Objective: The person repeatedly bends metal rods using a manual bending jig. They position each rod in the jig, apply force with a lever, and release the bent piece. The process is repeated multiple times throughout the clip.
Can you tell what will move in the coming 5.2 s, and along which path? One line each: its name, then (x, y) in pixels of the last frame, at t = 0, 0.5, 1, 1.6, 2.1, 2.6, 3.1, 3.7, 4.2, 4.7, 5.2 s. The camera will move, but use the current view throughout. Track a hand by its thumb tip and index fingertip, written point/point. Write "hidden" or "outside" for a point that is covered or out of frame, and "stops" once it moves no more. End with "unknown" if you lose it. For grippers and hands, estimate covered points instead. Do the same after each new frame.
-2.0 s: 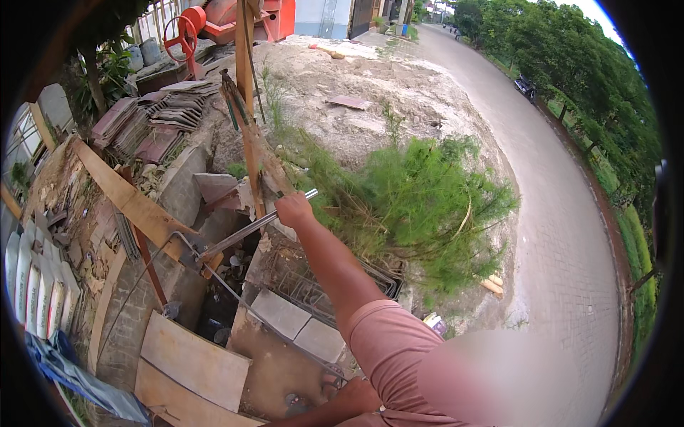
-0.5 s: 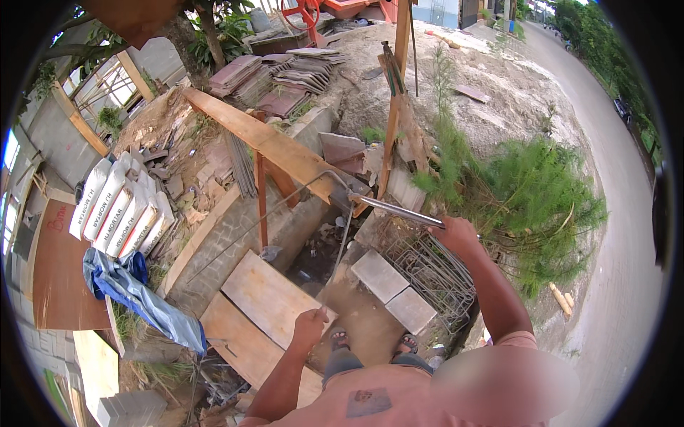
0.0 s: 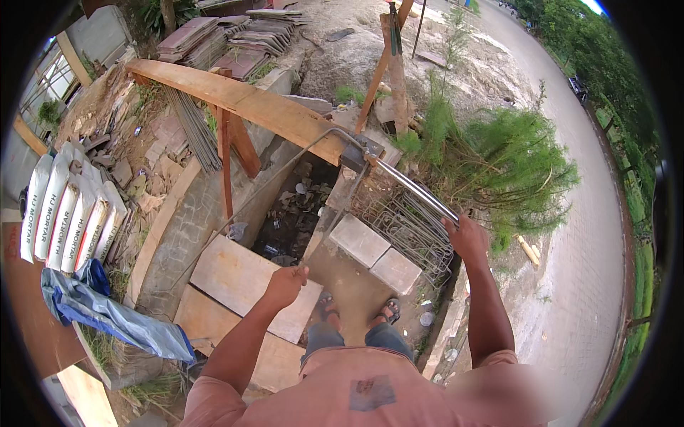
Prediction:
steel bending lever: (411, 188) (414, 192) (393, 202) (410, 203) (426, 189) (426, 189) (417, 189) (415, 194) (400, 205) (409, 188) (397, 91)
bent rebar rod: (355, 142) (356, 144) (352, 138) (354, 139) (356, 141) (352, 136) (364, 133) (351, 143) (352, 142) (363, 152) outside
left hand: (309, 268)/(302, 285) (309, 269)/(305, 286) (266, 228)/(256, 235) (232, 232)/(229, 242) (228, 228)/(224, 239) (231, 240)/(230, 254) (231, 249)/(231, 266) (224, 234)/(222, 249) (223, 233)/(221, 249) (241, 272)/(236, 284) (310, 205)/(320, 210)
right hand: (447, 220)/(462, 228) (442, 223)/(457, 230) (412, 253)/(423, 260) (433, 252)/(446, 257) (473, 218)/(476, 218) (461, 224)/(468, 222) (441, 230)/(450, 235) (445, 230)/(458, 235) (420, 249)/(432, 258) (426, 225)/(438, 230) (354, 180)/(356, 182)

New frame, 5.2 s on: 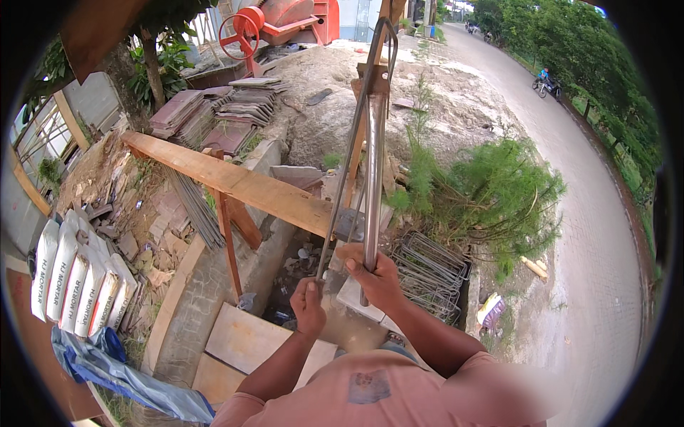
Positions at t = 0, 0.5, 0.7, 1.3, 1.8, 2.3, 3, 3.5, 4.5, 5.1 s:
steel bending lever: (375, 171) (491, 224) (479, 251) (409, 213) (385, 234) (401, 216) (377, 240) (414, 218) (414, 236) (386, 228)
bent rebar rod: (387, 32) (363, 102) (351, 142) (336, 151) (336, 145) (337, 151) (293, 199) (311, 191) (313, 221) (308, 208)
left hand: (314, 283)/(323, 286) (340, 179)/(303, 136) (382, 190)/(323, 115) (285, 58)/(250, 73) (323, 45)/(304, 64) (329, 58)/(311, 74) (197, 86)/(199, 107) (217, 114)/(207, 137) (273, 203)/(260, 193) (261, 189)/(242, 181)
right hand: (348, 261)/(351, 261) (429, 273)/(432, 280) (414, 298)/(418, 305) (409, 259)/(404, 260) (378, 274)/(380, 279) (390, 251)/(394, 255) (380, 284)/(378, 284) (406, 264)/(408, 266) (419, 271)/(430, 275) (390, 253)/(399, 259)

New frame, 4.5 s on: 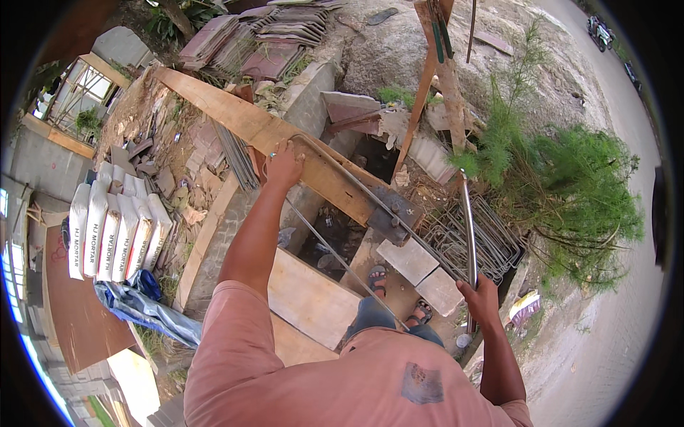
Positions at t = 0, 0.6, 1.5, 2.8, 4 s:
steel bending lever: (469, 235) (438, 217) (484, 220) (477, 243) (461, 270)
bent rebar rod: (353, 179) (344, 171) (346, 174) (355, 149) (356, 158)
left hand: (304, 156)/(290, 142) (292, 135)/(271, 124) (285, 139)/(269, 123) (285, 126)/(270, 109) (294, 130)/(276, 115)
right hand: (460, 284)/(471, 291) (434, 254)/(442, 262) (520, 194)/(520, 190) (527, 264)/(529, 262) (496, 316)/(500, 319)

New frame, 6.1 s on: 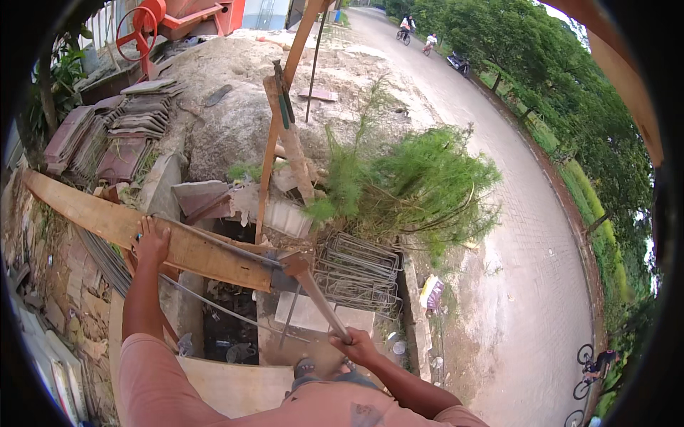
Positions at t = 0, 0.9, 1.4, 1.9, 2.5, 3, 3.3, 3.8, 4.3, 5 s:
steel bending lever: (320, 299) (241, 292) (254, 270) (263, 253) (309, 230) (378, 183) (337, 219) (309, 230) (316, 230) (336, 240)
bent rebar rod: (219, 241) (217, 239) (223, 252) (231, 245) (228, 249) (237, 218) (219, 238) (220, 247) (216, 240) (224, 253)
left hand: (166, 231)/(147, 217) (173, 316)/(164, 315) (157, 286)/(144, 288) (131, 232)/(118, 233) (142, 212)/(142, 212) (125, 200)/(128, 206) (130, 234)/(125, 238) (130, 238)/(123, 239) (138, 233)/(132, 233) (159, 231)/(142, 224)
right hand: (332, 339)/(336, 337) (292, 328)/(296, 322) (308, 311)/(308, 299) (323, 291)/(324, 281) (333, 287)/(339, 279) (353, 250)/(361, 250) (328, 259)/(335, 260) (315, 276)/(320, 276) (318, 276)/(324, 277) (341, 284)/(351, 285)

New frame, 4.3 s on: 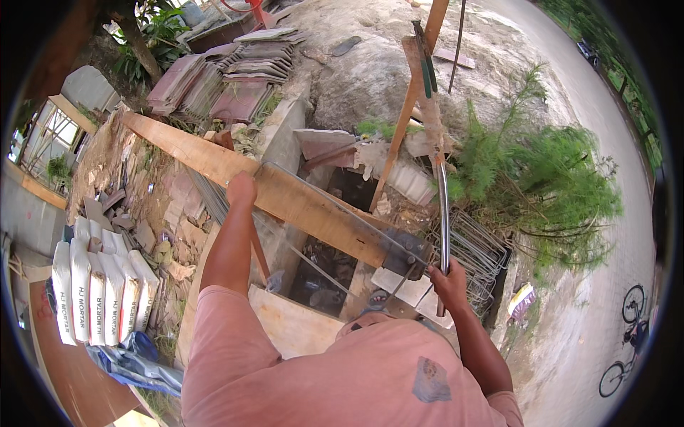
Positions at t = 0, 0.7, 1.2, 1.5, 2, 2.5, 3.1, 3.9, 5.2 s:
steel bending lever: (444, 219) (460, 234) (487, 266) (486, 243) (486, 236) (479, 236) (475, 230) (463, 240) (461, 297)
bent rebar rod: (337, 204) (342, 214) (346, 216) (345, 213) (349, 213) hidden hidden (340, 215) (337, 202)
left hand: (253, 180)/(246, 179) (277, 182)/(259, 172) (284, 178)/(259, 170) stops
right hand: (431, 267)/(437, 269) (450, 282)/(458, 285) (508, 266)/(515, 263) (500, 229)/(505, 227) (496, 221)/(504, 215) (484, 217)/(495, 213) (477, 211)/(489, 205) (493, 197)/(497, 194) (500, 330)/(509, 332)

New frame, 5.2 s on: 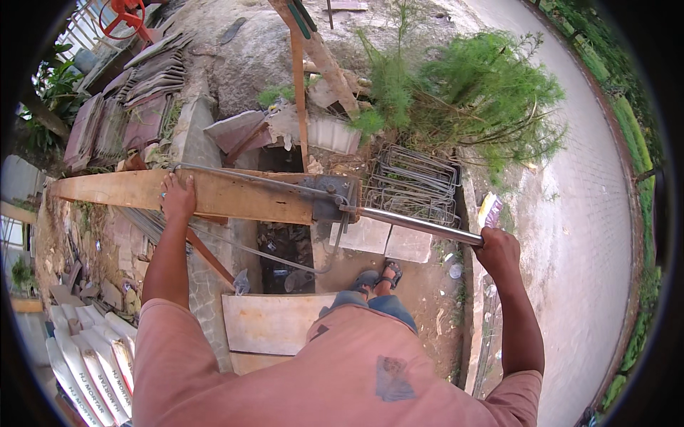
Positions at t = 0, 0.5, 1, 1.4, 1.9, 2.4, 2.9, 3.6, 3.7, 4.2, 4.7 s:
steel bending lever: (417, 224) (417, 232) (392, 257) (399, 243) (459, 203) (459, 194) (458, 185) (409, 231) (412, 228) (410, 196) (410, 198)
bent rebar rod: (256, 179) (263, 175) (250, 161) (260, 171) (250, 179) (313, 178) (292, 197) (310, 197) (309, 197) (314, 194) (317, 197)
left hand: (189, 178)/(170, 174) (190, 175)/(170, 171) (186, 167)/(168, 162) (191, 175)/(174, 169) (277, 263)/(274, 244) (237, 217)/(228, 210) (250, 241)/(246, 247) (265, 238)/(265, 249) (267, 238)/(267, 248) (269, 236)/(269, 255) (271, 239)/(269, 257)
right hand: (474, 244)/(484, 242) (459, 264)/(478, 262) (422, 299)/(442, 310) (436, 285)/(453, 292) (478, 255)/(485, 270) (482, 231)/(486, 242) (485, 216)/(491, 226) (457, 235)/(470, 236) (461, 233)/(471, 236) (455, 214)/(466, 207) (458, 219)/(471, 214)

